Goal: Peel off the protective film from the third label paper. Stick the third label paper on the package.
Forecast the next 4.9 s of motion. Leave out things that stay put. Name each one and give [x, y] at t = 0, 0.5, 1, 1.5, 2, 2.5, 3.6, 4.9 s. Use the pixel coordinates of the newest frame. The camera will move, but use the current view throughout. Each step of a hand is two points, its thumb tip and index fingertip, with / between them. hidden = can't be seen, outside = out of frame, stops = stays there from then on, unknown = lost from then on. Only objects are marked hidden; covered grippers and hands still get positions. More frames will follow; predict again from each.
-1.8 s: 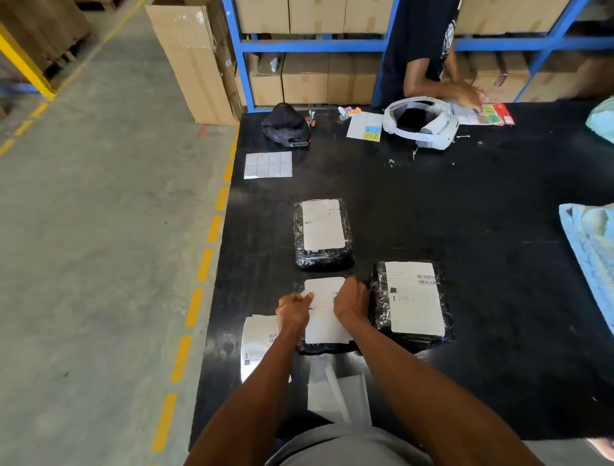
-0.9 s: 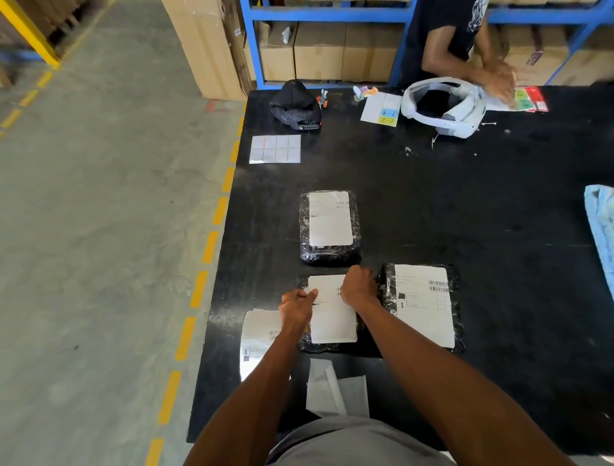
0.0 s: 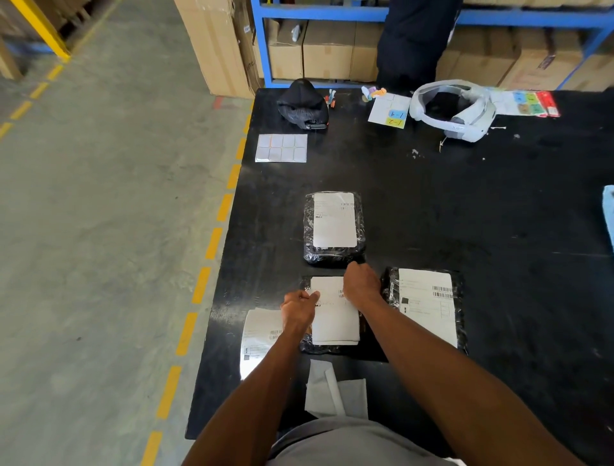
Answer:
black wrapped package with orange tape: [334, 315] [334, 315] [334, 315] [334, 315] [334, 315] [332, 317] [338, 205] [335, 214]
white shipping label: [334, 310] [333, 311] [332, 310] [332, 311] [332, 312] [335, 314] [341, 199] [337, 207]
translucent label backing film: hidden hidden hidden [328, 372] [328, 396] [338, 396] hidden hidden
left hand: [318, 290]/[310, 301] [312, 290]/[314, 304] [314, 333]/[315, 340] [307, 407]/[309, 412] [323, 394]/[307, 397] [312, 337]/[304, 317] [307, 206]/[314, 214] [256, 328]/[258, 302]
right hand: [356, 280]/[353, 275] [333, 300]/[332, 279] [327, 312]/[331, 282] [333, 322]/[332, 284] [339, 320]/[344, 287] [342, 324]/[370, 299] [358, 212]/[368, 188] [281, 326]/[286, 313]

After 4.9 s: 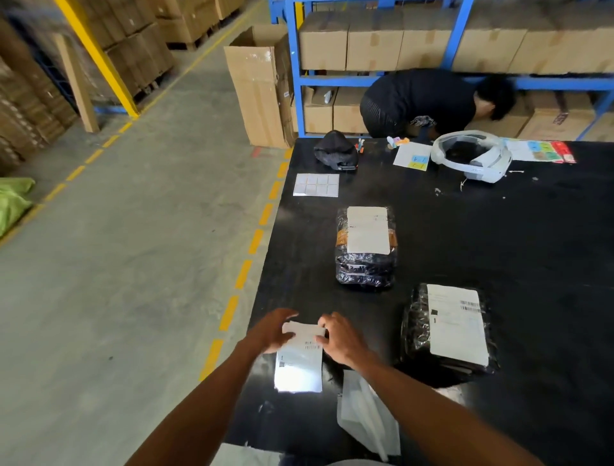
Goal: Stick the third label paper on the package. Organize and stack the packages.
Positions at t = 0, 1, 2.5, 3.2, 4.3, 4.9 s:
white shipping label: [299, 357] [299, 350] [385, 304] [430, 321] [426, 313] [428, 314]
left hand: [292, 336]/[294, 312] [296, 343]/[294, 334] [395, 288]/[388, 255] [414, 279]/[415, 280] [413, 275]/[416, 276] [415, 273]/[422, 277]
right hand: [316, 333]/[320, 323] [313, 355]/[312, 346] [429, 285]/[426, 289] [421, 278]/[418, 281] [423, 275]/[421, 280] [424, 271]/[423, 278]

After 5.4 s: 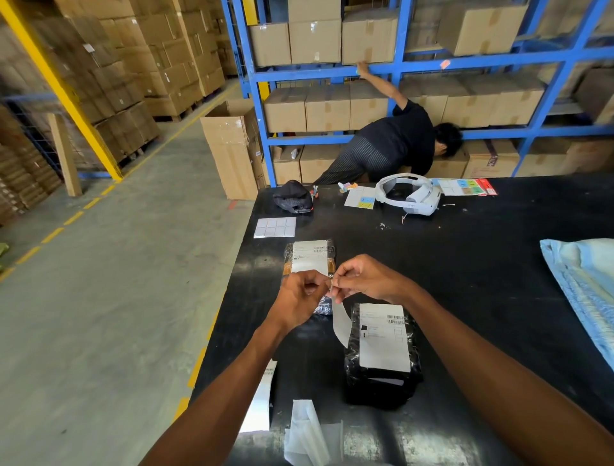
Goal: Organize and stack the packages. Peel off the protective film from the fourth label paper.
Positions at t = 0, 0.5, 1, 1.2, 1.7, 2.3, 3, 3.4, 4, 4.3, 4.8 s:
white shipping label: [341, 319] [343, 311] [339, 302] [340, 302] [360, 291] [356, 294] [367, 304] [367, 309] [373, 338] [382, 340] [384, 335]
left hand: [326, 283]/[331, 289] [330, 280]/[335, 284] [336, 278]/[341, 282] [334, 280]/[339, 284] [330, 278]/[333, 282] [343, 282]/[349, 287] [352, 287]/[351, 277] [356, 285]/[351, 295] [358, 321]/[355, 321] [362, 323]/[360, 336] [361, 314]/[356, 330]
right hand: [334, 284]/[336, 290] [338, 277]/[338, 283] [339, 277]/[343, 282] [344, 277]/[344, 282] [359, 277]/[353, 278] [339, 310]/[351, 296] [370, 301]/[364, 298] [375, 304]/[368, 300] [391, 336]/[392, 340] [403, 335]/[403, 343] [408, 327]/[410, 340]

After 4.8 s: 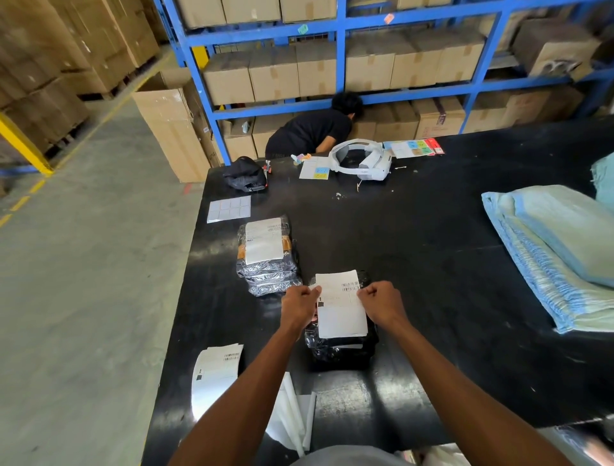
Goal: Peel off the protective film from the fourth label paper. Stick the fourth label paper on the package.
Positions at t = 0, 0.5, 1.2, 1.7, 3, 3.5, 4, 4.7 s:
small black wrapped package: [341, 311] [341, 311] [341, 311] [341, 311] [341, 311] [337, 314] [339, 285] [333, 246]
white shipping label: [341, 305] [340, 306] [339, 305] [339, 305] [339, 305] [339, 305] [341, 283] [335, 255]
translucent label backing film: hidden hidden hidden hidden [291, 407] [326, 395] stops
left hand: [318, 288]/[315, 304] [318, 288]/[317, 305] [317, 289]/[315, 303] [316, 297]/[315, 312] [305, 397]/[288, 405] [312, 307]/[314, 317] [311, 282]/[318, 289] [313, 249]/[306, 246]
right hand: [362, 294]/[365, 306] [364, 297]/[369, 308] [357, 283]/[365, 279] [332, 296]/[333, 275] [327, 307]/[340, 276] [343, 302]/[368, 278] [343, 276]/[369, 251] [336, 248]/[356, 229]

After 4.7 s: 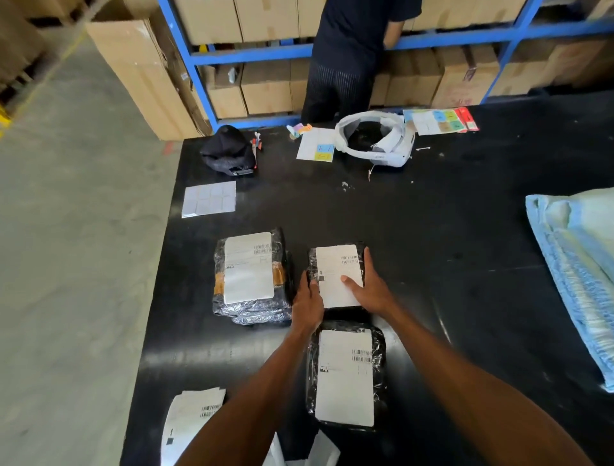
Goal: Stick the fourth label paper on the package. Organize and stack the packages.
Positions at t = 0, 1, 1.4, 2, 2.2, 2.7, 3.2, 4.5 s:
white shipping label: [190, 426] [190, 426] [190, 426] [190, 426] [190, 426] [190, 426] [194, 419] [287, 417]
left hand: [313, 279]/[303, 269] [319, 285]/[304, 272] [316, 308]/[314, 299] [218, 368]/[228, 351] [186, 404]/[196, 379] [187, 455]/[186, 404] [173, 439]/[181, 409] [291, 421]/[292, 393]
right hand: [342, 278]/[368, 248] [337, 282]/[360, 251] [345, 302]/[352, 281] [271, 334]/[271, 324] [225, 384]/[228, 369] [207, 454]/[212, 402] [203, 429]/[207, 413] [323, 397]/[328, 402]

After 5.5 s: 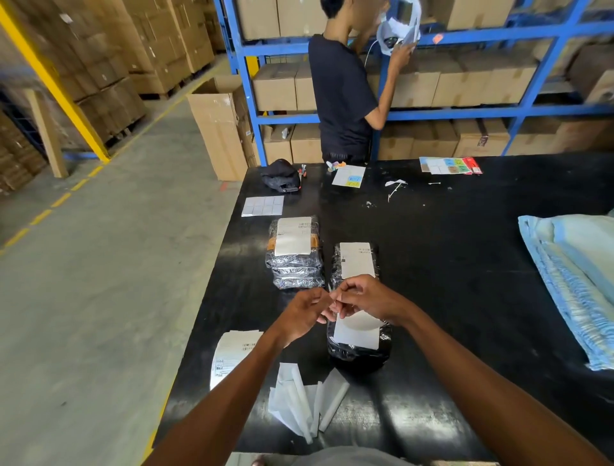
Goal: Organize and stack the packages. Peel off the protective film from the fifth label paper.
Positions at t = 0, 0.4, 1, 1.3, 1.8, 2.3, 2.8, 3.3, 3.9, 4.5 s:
white shipping label: [335, 309] [335, 309] [327, 303] [328, 301] [331, 299] [345, 294] [354, 304] [354, 316] [360, 313] [359, 313]
left hand: [335, 294]/[336, 310] [330, 291]/[333, 309] [321, 297]/[326, 310] [323, 299]/[330, 311] [322, 292]/[329, 301] [333, 295]/[337, 303] [349, 291]/[353, 301] [339, 313]/[336, 310] [342, 301]/[342, 306] [342, 302]/[343, 309]
right hand: [333, 295]/[335, 302] [333, 295]/[336, 303] [327, 297]/[329, 304] [330, 297]/[331, 303] [341, 288]/[342, 286] [343, 318]/[343, 295] [345, 311]/[350, 311] [363, 321]/[356, 318] [380, 308]/[383, 322] [381, 313]/[391, 325]

